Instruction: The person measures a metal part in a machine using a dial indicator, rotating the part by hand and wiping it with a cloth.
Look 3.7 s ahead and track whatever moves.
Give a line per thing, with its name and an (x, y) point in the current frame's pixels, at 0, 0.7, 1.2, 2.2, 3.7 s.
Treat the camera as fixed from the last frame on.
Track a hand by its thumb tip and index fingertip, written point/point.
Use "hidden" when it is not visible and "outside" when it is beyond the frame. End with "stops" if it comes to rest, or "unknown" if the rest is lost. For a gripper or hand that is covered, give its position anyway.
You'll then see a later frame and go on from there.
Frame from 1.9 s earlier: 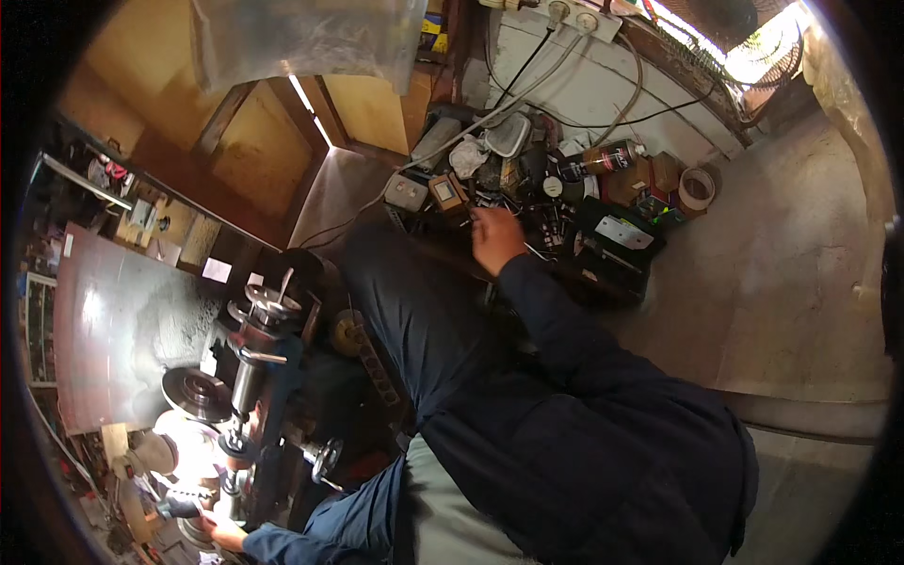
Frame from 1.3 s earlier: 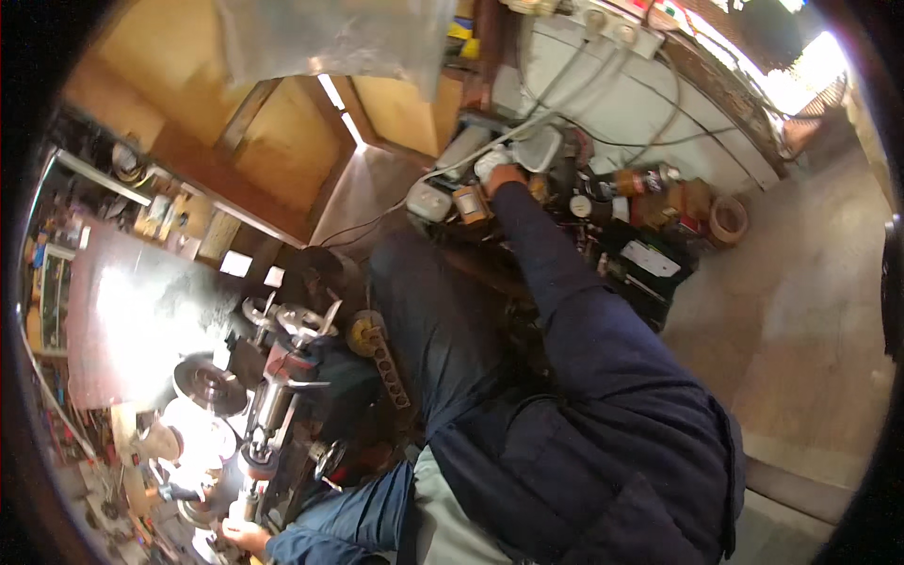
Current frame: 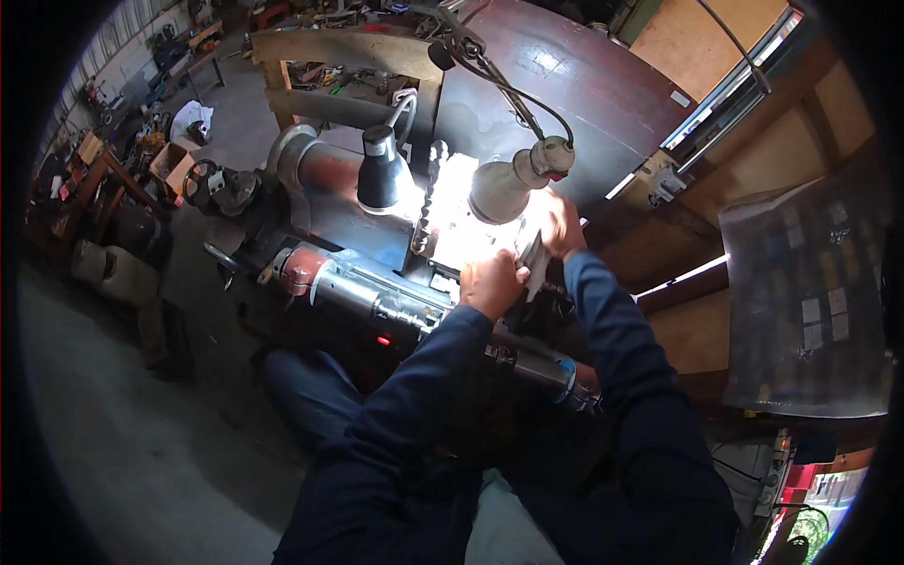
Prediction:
white wiping cloth: (534, 247) (523, 227) (554, 230) (526, 222) (550, 231)
round metal disc wheel: (524, 249) (523, 244) (551, 240) (525, 243) (535, 232)
left hand: (526, 273)/(511, 265) (514, 267)/(504, 265) (540, 266)/(529, 266) (517, 268)/(505, 266) (524, 278)/(520, 261)
right hand: (537, 211)/(530, 196) (530, 212)/(521, 197) (561, 191)/(552, 181) (527, 219)/(518, 202) (552, 197)/(551, 183)

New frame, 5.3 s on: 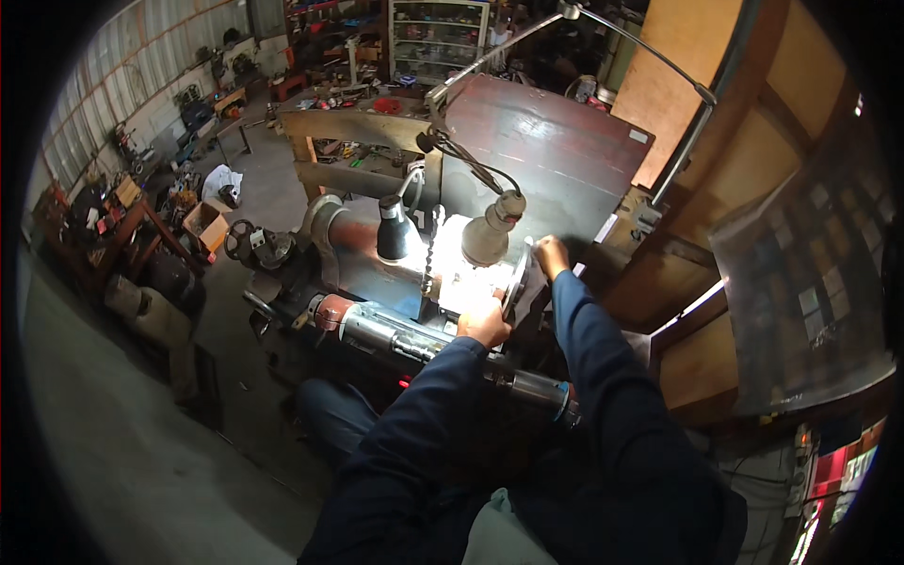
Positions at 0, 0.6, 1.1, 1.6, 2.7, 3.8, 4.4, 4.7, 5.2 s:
white wiping cloth: (533, 258) (543, 260) (532, 265) (514, 258) (497, 231) outside outside outside hidden
dial indicator on red magnetic stand: hidden hidden hidden hidden hidden (664, 530) (709, 502) (658, 410) (495, 320)
round metal disc wheel: (516, 280) (520, 278) (519, 283) (506, 290) (478, 269) (518, 286) stops
left hand: (509, 324)/(498, 305) (519, 290)/(504, 289) (519, 311)/(506, 312) (512, 314)/(498, 311) (526, 327)/(522, 320) (477, 295)/(466, 292) (575, 472)/(567, 473) (620, 447)/(638, 429) (442, 372)/(456, 364)
right hand: (539, 240)/(539, 245) (556, 267)/(551, 250) (538, 252)/(532, 241) (526, 259)/(520, 243) (541, 243)/(546, 246) (648, 519)/(664, 525) (703, 512)/(719, 506) (607, 464)/(638, 444) (484, 352)/(483, 340)

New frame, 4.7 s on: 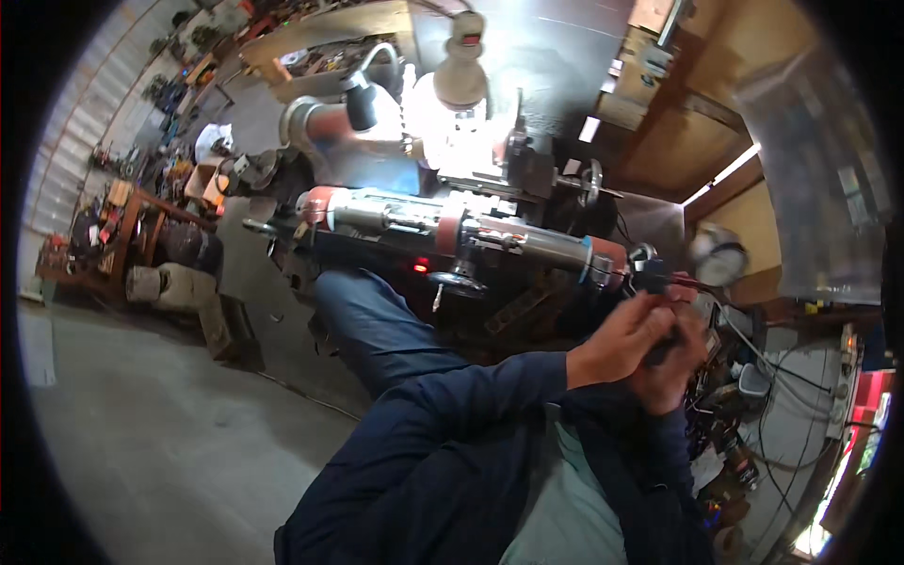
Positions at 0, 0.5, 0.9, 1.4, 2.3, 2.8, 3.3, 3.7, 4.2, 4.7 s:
dial indicator on red magnetic stand: (699, 271) (470, 169) (422, 168) (429, 169) (426, 173) (430, 174) (418, 174) stops
chrome spindle handwheel: (643, 264) (643, 264) (643, 264) (643, 264) (643, 264) (643, 264) (643, 264) (676, 284) (668, 279) (663, 285)
left hand: (658, 311)/(679, 290) (427, 228)/(446, 218) (386, 217)/(379, 189) (380, 213)/(388, 184) (369, 183)/(376, 196) (366, 184)/(382, 193) (367, 191)/(381, 193) (358, 182)/(375, 189) (307, 178)/(313, 182) (328, 178)/(329, 169)
right hand: (646, 335)/(681, 307) (480, 202)/(478, 190) (439, 202)/(447, 171) (441, 205)/(453, 178) (437, 208)/(451, 185) (438, 210)/(455, 188) (514, 194)/(530, 155) (676, 289)/(675, 283) (668, 270)/(669, 267) (660, 275)/(662, 267)

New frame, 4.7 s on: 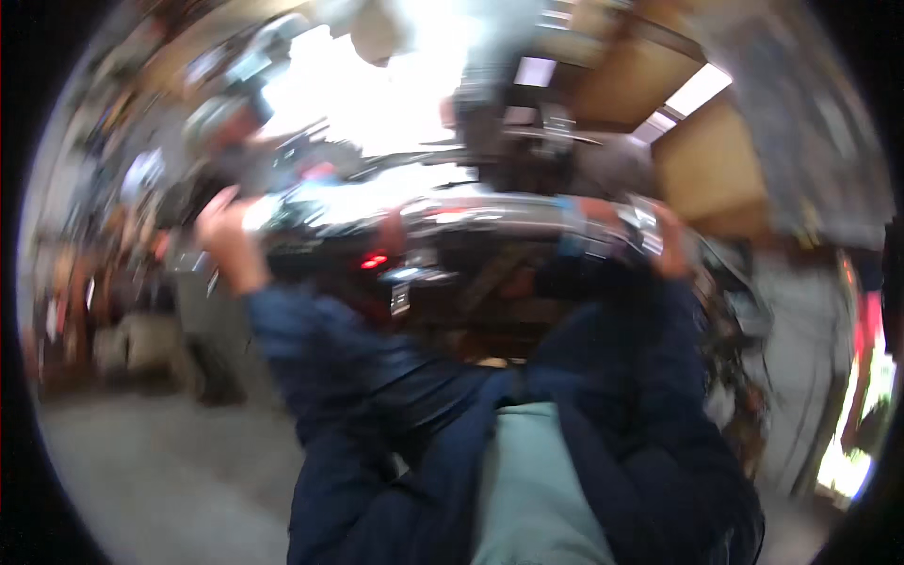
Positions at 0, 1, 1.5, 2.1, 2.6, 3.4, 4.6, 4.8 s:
chrome spindle handwheel: (644, 230) (624, 221) (624, 221) (639, 222) (642, 220) (635, 224) stops
dark cylindrical metal tool: hidden hidden (609, 335) (278, 253) (287, 252) (323, 247) (330, 261) (337, 250)
left hand: (236, 208)/(235, 197) (305, 261)/(301, 254) (600, 361)/(598, 299) (303, 252)/(264, 237) (315, 246)/(285, 227) (352, 244)/(327, 228) (353, 250)/(328, 235) (362, 244)/(335, 227)
right hand: (640, 220)/(639, 210) (699, 354)/(705, 358) (637, 312)/(632, 286) (648, 172)/(634, 166) (632, 178)/(611, 173) (633, 194)/(607, 194) stops

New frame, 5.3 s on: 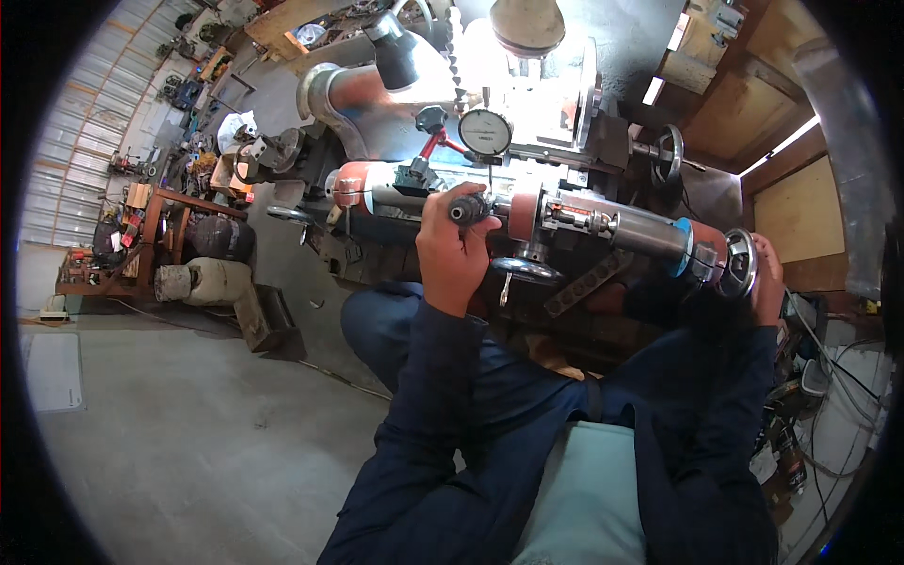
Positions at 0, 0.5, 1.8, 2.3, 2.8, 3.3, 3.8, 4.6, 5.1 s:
chrome spindle handwheel: (737, 264) (738, 265) (739, 263) (737, 265) (738, 264) (739, 269) (735, 266) (737, 267) (724, 249)
dark cylindrical metal tool: (468, 210) (427, 217) (431, 214) (433, 214) (453, 213) (453, 226) (426, 223) (435, 223) (449, 262)
left hand: (490, 212)/(475, 193) (462, 213)/(426, 192) (465, 213)/(432, 194) (468, 214)/(437, 193) (484, 214)/(458, 194) (489, 221)/(458, 202) (463, 219)/(424, 200) (474, 223)/(432, 200) (489, 265)/(461, 234)
right hand: (759, 246)/(746, 236) (739, 298)/(740, 289) (751, 234)/(739, 237) (738, 248)/(727, 250) (750, 238)/(739, 236) (756, 245)/(746, 242) (728, 257)/(724, 254) (746, 242)/(736, 243) (740, 247)/(735, 242)

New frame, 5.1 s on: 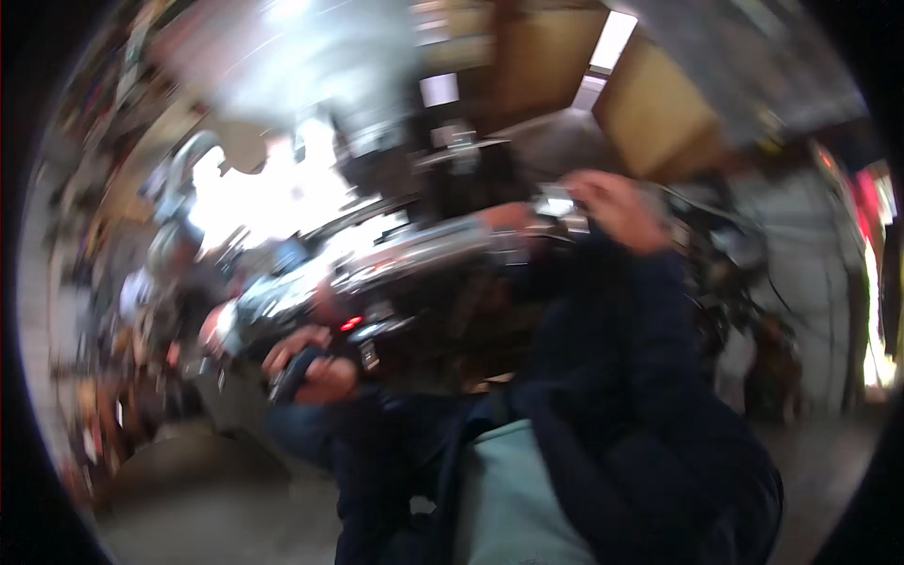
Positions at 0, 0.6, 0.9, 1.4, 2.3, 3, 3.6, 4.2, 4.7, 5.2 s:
dark cylindrical metal tool: (294, 373) (654, 281) (717, 305) hidden hidden hidden hidden hidden hidden hidden
thin metal rod: hidden (727, 314) (720, 310) (710, 305) hidden (290, 284) (312, 272) (323, 266) (326, 267) (331, 268)
left hand: (319, 362)/(298, 341) (612, 331)/(617, 286) (604, 332)/(585, 270) (585, 334)/(562, 279) (590, 298)/(595, 261) (334, 269)/(317, 265) (341, 267)/(328, 270) (333, 264)/(338, 267) (337, 265)/(333, 268) (344, 262)/(338, 263)
right hand: (580, 195)/(575, 192) (647, 275)/(656, 261) (695, 303)/(712, 300) (711, 309)/(710, 313) (671, 261)/(661, 272) (573, 190)/(577, 173) (573, 193)/(575, 175) (567, 196)/(572, 176) (566, 186)/(576, 166) (539, 143)/(567, 109)

